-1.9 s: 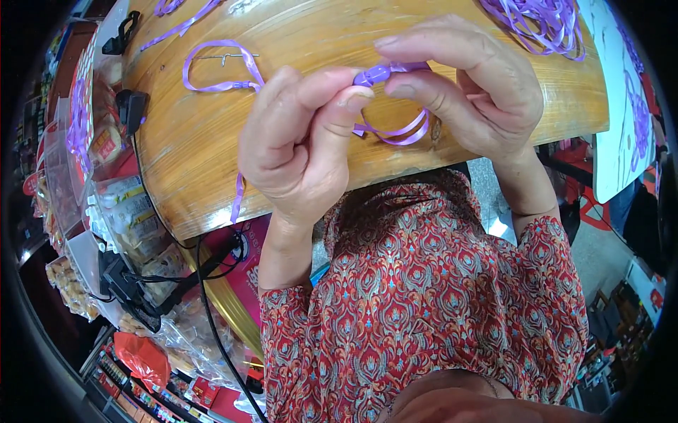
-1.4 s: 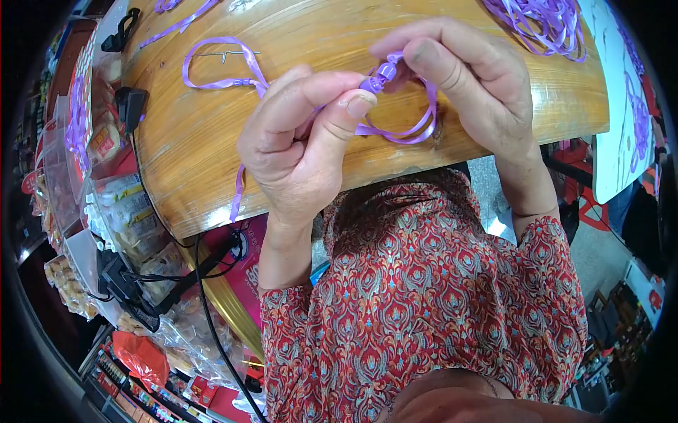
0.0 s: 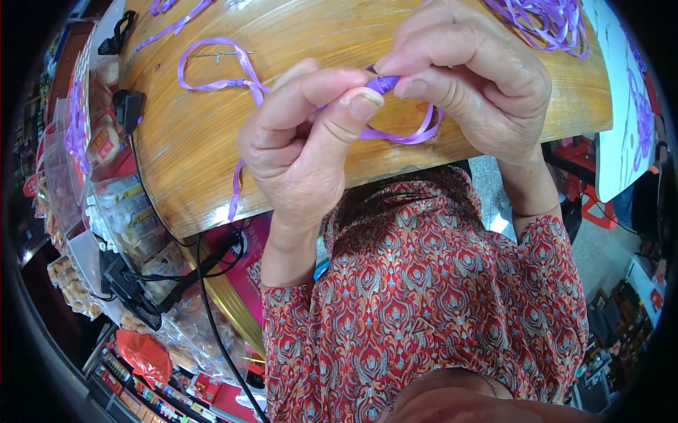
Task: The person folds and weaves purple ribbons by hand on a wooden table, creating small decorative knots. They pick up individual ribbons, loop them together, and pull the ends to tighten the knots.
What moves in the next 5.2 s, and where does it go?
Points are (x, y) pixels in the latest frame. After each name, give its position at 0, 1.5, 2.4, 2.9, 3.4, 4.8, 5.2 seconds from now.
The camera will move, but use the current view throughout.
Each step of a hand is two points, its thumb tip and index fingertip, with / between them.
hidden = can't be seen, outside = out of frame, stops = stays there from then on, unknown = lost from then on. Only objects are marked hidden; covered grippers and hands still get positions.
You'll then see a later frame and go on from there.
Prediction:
purple ribbon with knot: (382, 84) (385, 62) (402, 95) (409, 79) (406, 89) (401, 87) (394, 60)
left hand: (376, 96)/(365, 79) (380, 79)/(365, 58) (396, 114)/(386, 110) (413, 108)/(395, 84) (406, 115)/(398, 97) (370, 51)/(398, 73) (356, 51)/(395, 74)
right hand: (418, 85)/(409, 53) (447, 63)/(410, 15) (433, 97)/(423, 57) (426, 89)/(415, 56) (426, 97)/(421, 69) (418, 105)/(407, 83) (418, 76)/(405, 45)

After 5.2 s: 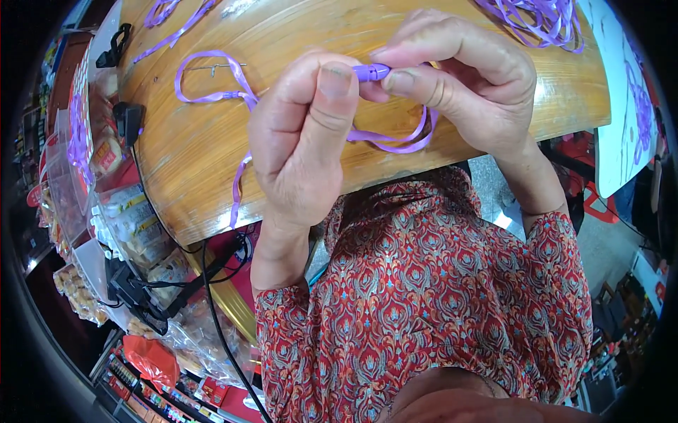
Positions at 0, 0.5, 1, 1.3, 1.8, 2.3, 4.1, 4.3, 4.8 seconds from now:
purple ribbon with knot: (371, 73) (367, 79) (369, 90) (370, 88) (368, 90) (371, 92) (370, 98) (376, 95) (378, 102)
left hand: (331, 70)/(373, 86) (354, 87)/(349, 80) (366, 107)/(353, 87) (365, 101)/(351, 81) (361, 102)/(345, 80) (361, 107)/(349, 83) (369, 112)/(352, 92) (369, 111)/(352, 93) (361, 116)/(356, 94)
right hand: (397, 86)/(381, 57) (402, 87)/(384, 60) (412, 94)/(392, 64) (417, 94)/(394, 63) (414, 98)/(396, 64) (411, 114)/(403, 112) (411, 96)/(393, 69) (423, 99)/(402, 67) (427, 110)/(407, 76)

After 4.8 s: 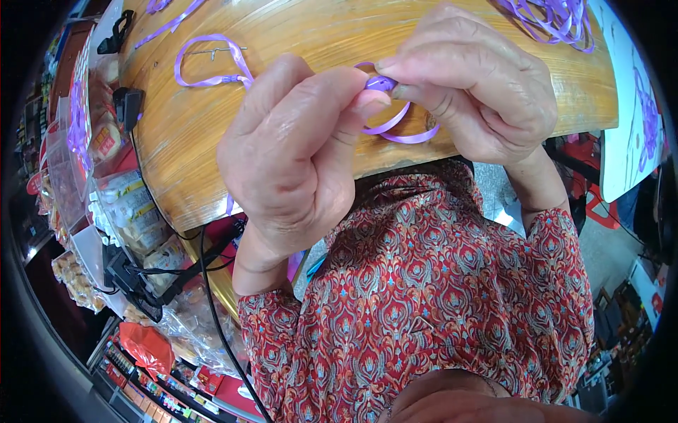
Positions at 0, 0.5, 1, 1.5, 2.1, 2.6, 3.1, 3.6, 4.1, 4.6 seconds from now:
purple ribbon with knot: (380, 84) (376, 77) (378, 65) (379, 69) (379, 80) (383, 87) (396, 95) (400, 88) (400, 88) (371, 45)
left hand: (363, 99)/(357, 75) (366, 95)/(358, 80) (376, 83)/(357, 72) (372, 84)/(356, 78) (361, 98)/(363, 83) (367, 102)/(369, 78) (379, 103)/(383, 75) (393, 102)/(391, 93) (392, 107)/(392, 78) (326, 55)/(379, 66)
right hand: (432, 94)/(411, 56) (406, 82)/(392, 46) (420, 72)/(397, 40) (418, 69)/(391, 30) (411, 98)/(392, 57) (412, 91)/(393, 62) (447, 83)/(417, 55) (411, 105)/(409, 67) (408, 106)/(409, 74) (418, 45)/outside

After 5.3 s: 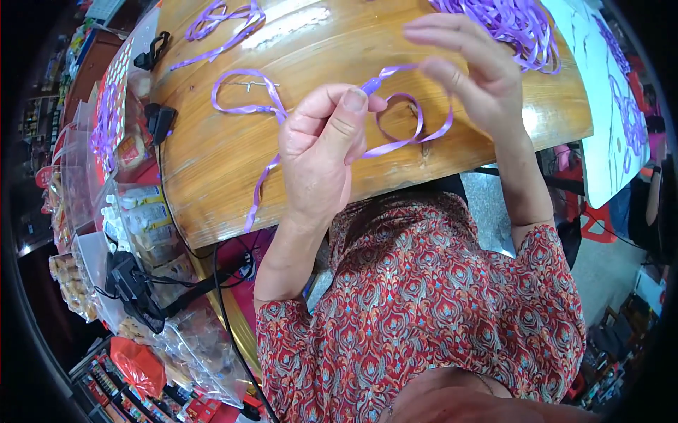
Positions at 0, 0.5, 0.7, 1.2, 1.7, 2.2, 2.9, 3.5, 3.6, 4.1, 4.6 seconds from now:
purple ribbon with knot: (372, 86) (399, 61) (439, 22) outside hidden hidden hidden hidden hidden hidden hidden
purple ribbon: (225, 26) (225, 26) (225, 26) (225, 26) (225, 26) (226, 22) (239, 51) (289, 51) (296, 54) (264, 48) (254, 41)
left hand: (347, 96)/(369, 102) (393, 83)/(385, 72) (385, 61)/(370, 30) (394, 82)/(390, 58) (412, 82)/(406, 74) (424, 91)/(410, 92) (349, 27)/(321, 6) (313, 32)/(290, 17) (318, 31)/(289, 10) (353, 47)/(363, 45) (338, 38)/(345, 42)
right hand: (429, 61)/(414, 32) (456, 66)/(449, 47) (551, 11)/outside unknown

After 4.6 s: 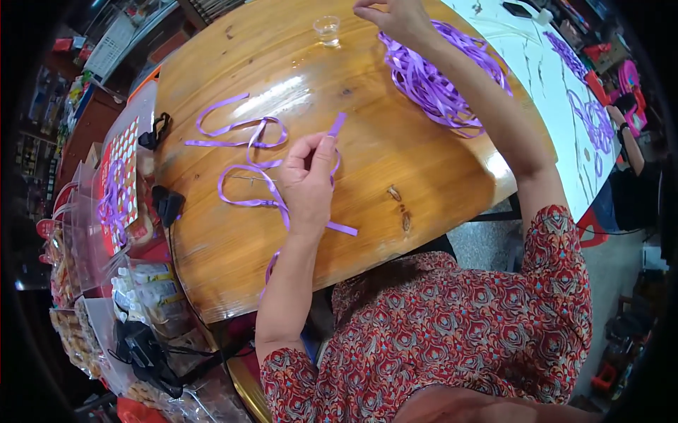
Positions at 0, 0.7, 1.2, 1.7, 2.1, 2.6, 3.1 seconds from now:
purple ribbon: (257, 143) (249, 144) (247, 145) (256, 146) (272, 145) (286, 134) (270, 142)
left hand: (326, 140)/(332, 141) (342, 142)/(341, 144) (308, 133)/(313, 136) (313, 140)/(321, 134) (321, 153)/(322, 150) (320, 146)/(319, 136) (330, 150)/(328, 141)
right hand: (360, 12)/(361, 9) (323, 9)/(319, 7) (305, 11)/(302, 7) (341, 128)/(328, 123) (361, 159)/(363, 154) (348, 147)/(334, 139) (346, 150)/(342, 140)

